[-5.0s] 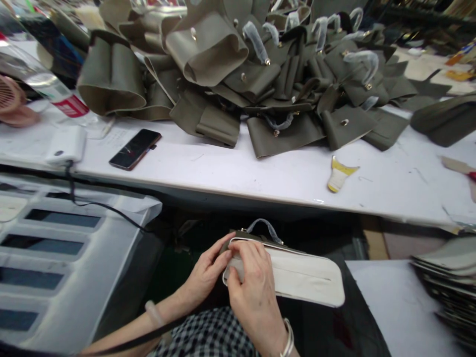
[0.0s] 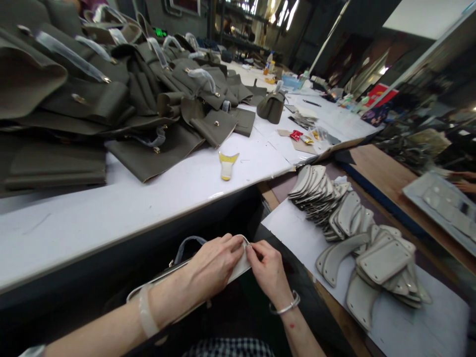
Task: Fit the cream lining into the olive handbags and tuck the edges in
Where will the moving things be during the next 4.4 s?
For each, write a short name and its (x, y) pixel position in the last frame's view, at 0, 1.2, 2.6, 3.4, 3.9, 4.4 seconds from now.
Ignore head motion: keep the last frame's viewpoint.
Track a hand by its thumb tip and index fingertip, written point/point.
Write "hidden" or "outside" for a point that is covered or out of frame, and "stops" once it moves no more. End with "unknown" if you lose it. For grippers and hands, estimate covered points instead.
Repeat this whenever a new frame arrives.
olive handbag with cream lining: (199, 283) (191, 284) (185, 282) (198, 286) (204, 278) (198, 282)
left hand: (238, 261)/(245, 260) (236, 238)/(244, 241) (231, 239)/(242, 237) (196, 264)/(207, 251) (196, 264)/(212, 252) (196, 263)/(211, 252)
right hand: (248, 246)/(243, 251) (250, 240)/(251, 260) (239, 245)/(235, 245) (217, 226)/(219, 247) (195, 238)/(196, 244) (200, 225)/(207, 235)

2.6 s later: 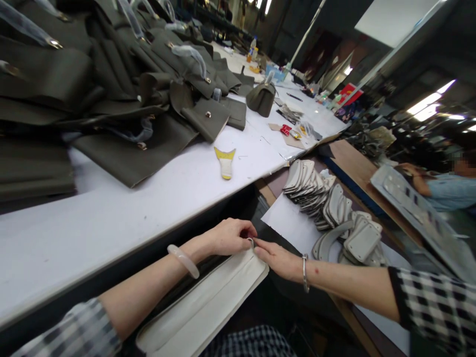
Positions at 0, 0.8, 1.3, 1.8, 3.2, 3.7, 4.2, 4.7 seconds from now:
olive handbag with cream lining: (202, 297) (215, 298) (220, 288) (219, 296) (231, 286) (231, 286) (230, 289) (221, 289)
left hand: (247, 244)/(256, 240) (215, 277)/(222, 260) (215, 277)/(227, 260) (215, 276)/(226, 260) (237, 255)/(242, 248) (238, 256)/(244, 255) (236, 260)/(242, 251) (235, 275)/(246, 261)
right hand: (253, 249)/(246, 247) (224, 230)/(226, 250) (199, 244)/(200, 251) (207, 231)/(214, 240) unknown

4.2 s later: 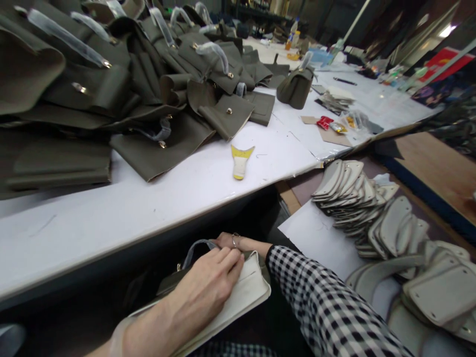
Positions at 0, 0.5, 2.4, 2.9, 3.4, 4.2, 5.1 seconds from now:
olive handbag with cream lining: (216, 305) (208, 305) (189, 326) (175, 339) (205, 312) (193, 319) (198, 314)
left hand: (229, 274)/(241, 264) (221, 293)/(238, 279) unknown

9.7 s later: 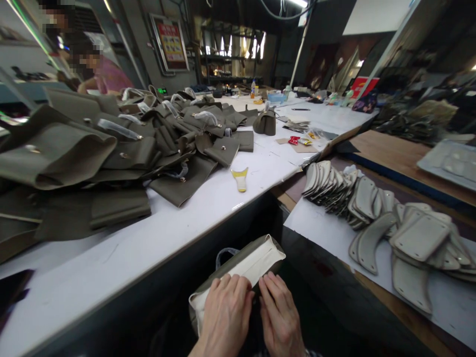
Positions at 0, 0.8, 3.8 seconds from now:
olive handbag with cream lining: (238, 276) (231, 279) (243, 258)
left hand: (246, 289)/(249, 297) (219, 315)/(224, 317) (280, 210)/(288, 233)
right hand: (269, 302)/(260, 281) (241, 330)/(228, 314) unknown

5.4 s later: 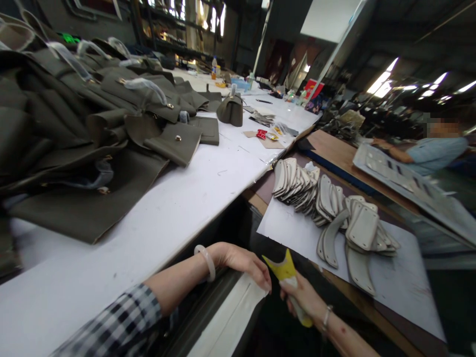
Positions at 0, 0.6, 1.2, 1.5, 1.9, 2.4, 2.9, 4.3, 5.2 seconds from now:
olive handbag with cream lining: (223, 317) (226, 313) (231, 310) (231, 309) (230, 310) (227, 312) (222, 318) (234, 308) (231, 325)
yellow scraper tool with taped handle: (289, 281) (297, 307) (286, 312) (285, 312) (280, 315) (271, 319) (258, 310) hidden (226, 263)
left hand: (268, 291)/(269, 293) (262, 298)/(273, 284) (266, 296)/(270, 266) (266, 294)/(270, 266) (264, 294)/(272, 267) (261, 291)/(273, 260) (255, 278)/(273, 250) (243, 265)/(250, 273) (245, 272)/(247, 293)
right hand: (276, 279)/(278, 280) (304, 323)/(298, 312) (277, 296)/(284, 310) (273, 294)/(283, 312) (270, 296)/(279, 320) (267, 296)/(270, 324) (258, 290)/(252, 318) unknown

